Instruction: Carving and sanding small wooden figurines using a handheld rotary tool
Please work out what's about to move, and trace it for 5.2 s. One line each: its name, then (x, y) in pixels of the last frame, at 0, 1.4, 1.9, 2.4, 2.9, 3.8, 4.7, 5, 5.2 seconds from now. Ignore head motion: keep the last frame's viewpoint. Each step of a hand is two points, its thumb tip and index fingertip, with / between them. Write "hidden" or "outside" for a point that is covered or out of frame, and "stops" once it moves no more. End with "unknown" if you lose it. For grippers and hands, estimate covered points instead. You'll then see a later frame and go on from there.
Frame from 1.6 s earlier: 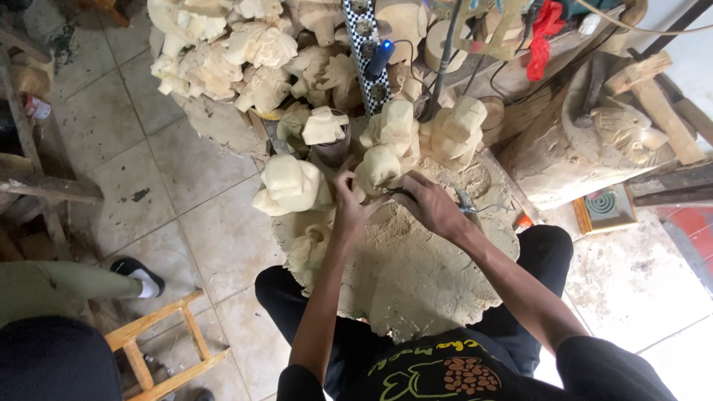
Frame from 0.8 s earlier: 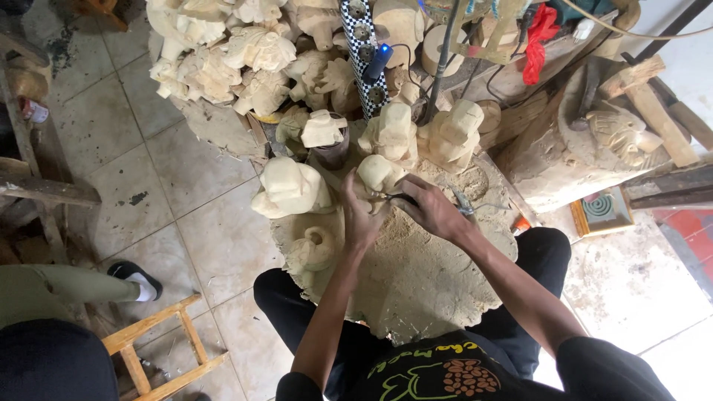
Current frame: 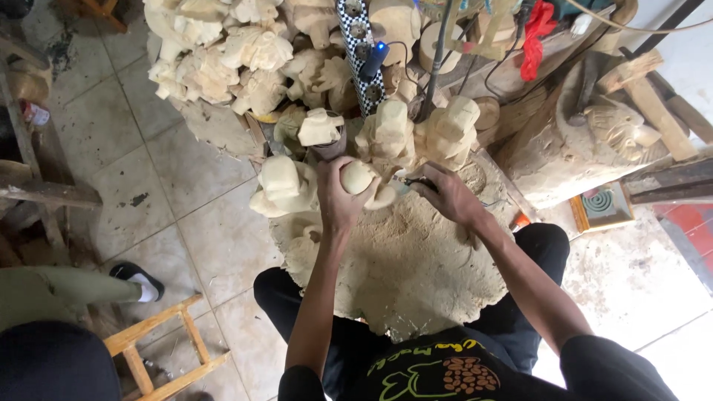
left hand: (380, 180)/(350, 157) (379, 163)/(365, 150) stops

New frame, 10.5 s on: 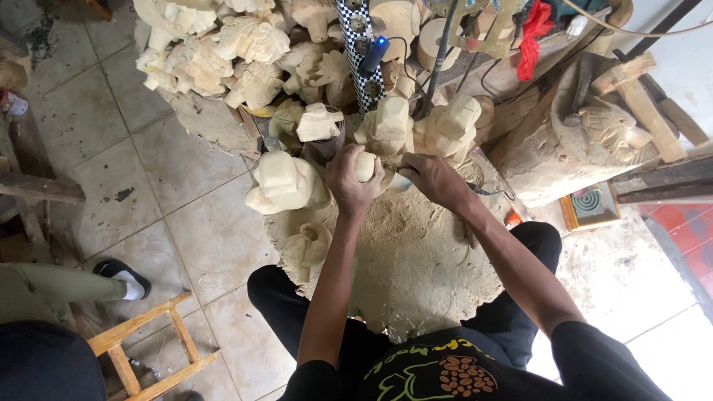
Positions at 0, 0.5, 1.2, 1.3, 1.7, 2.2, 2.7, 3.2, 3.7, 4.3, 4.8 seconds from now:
right hand: (402, 173)/(404, 175) (398, 186)/(404, 184) (402, 188)/(406, 186) (405, 188)/(408, 185) (414, 180)/(414, 179) (408, 173)/(412, 171) (405, 172)/(407, 170) (404, 172)/(403, 168) (403, 179)/(404, 175) (402, 189)/(404, 187) (406, 186)/(411, 185)

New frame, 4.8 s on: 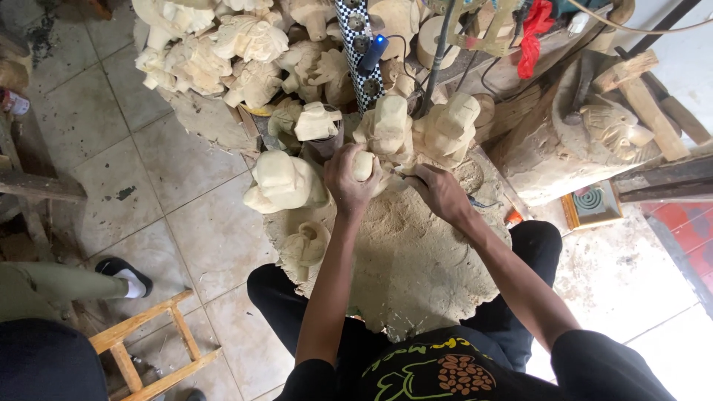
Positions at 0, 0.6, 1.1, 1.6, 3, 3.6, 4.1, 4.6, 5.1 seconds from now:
black handheld rotary tool: (420, 182) (420, 186) (434, 159) (435, 151) (433, 163) (420, 171) (421, 175) (421, 174) (421, 184)
right hand: (405, 185)/(410, 184) (400, 184)/(401, 186) (397, 168)/(403, 171) (403, 161)/(405, 164) (401, 173)/(402, 171) (403, 177)/(405, 174) (403, 183)/(406, 180) (402, 181)/(405, 176) (401, 191)/(403, 189)

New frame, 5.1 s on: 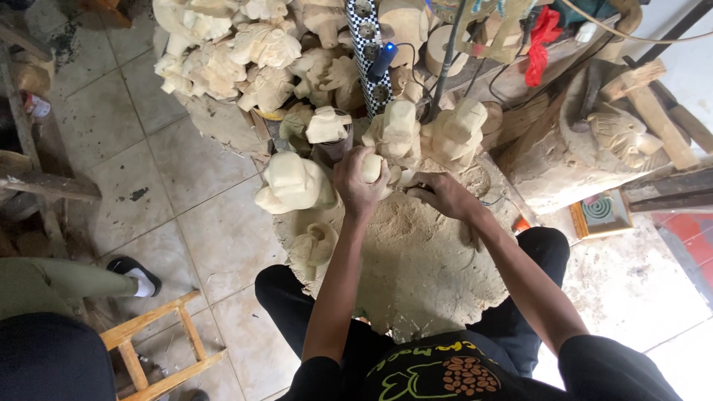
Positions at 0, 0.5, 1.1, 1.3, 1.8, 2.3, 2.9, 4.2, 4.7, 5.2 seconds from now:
right hand: (407, 195)/(410, 193) (413, 183)/(416, 180) stops

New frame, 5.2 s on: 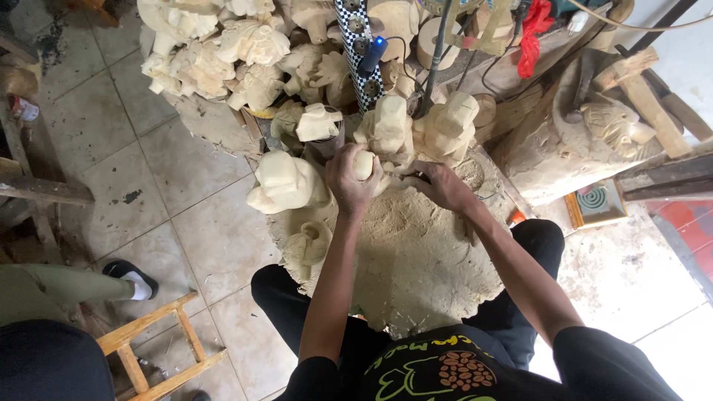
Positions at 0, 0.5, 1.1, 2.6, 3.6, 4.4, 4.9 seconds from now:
black handheld rotary tool: (422, 177) (423, 172) (424, 179) (425, 181) (421, 174) (429, 173) (447, 171)
left hand: (376, 159)/(364, 146) (377, 160)/(363, 147) (378, 159)/(363, 146) (377, 158)/(363, 146) (378, 158)/(364, 146) (377, 158)/(363, 144) (449, 167)/(447, 145)
right hand: (404, 185)/(406, 180) (406, 175)/(411, 171) (406, 185)/(409, 179) (420, 195)/(421, 181) (412, 181)/(412, 166) (437, 171)/(436, 161) (449, 149)/(487, 109)

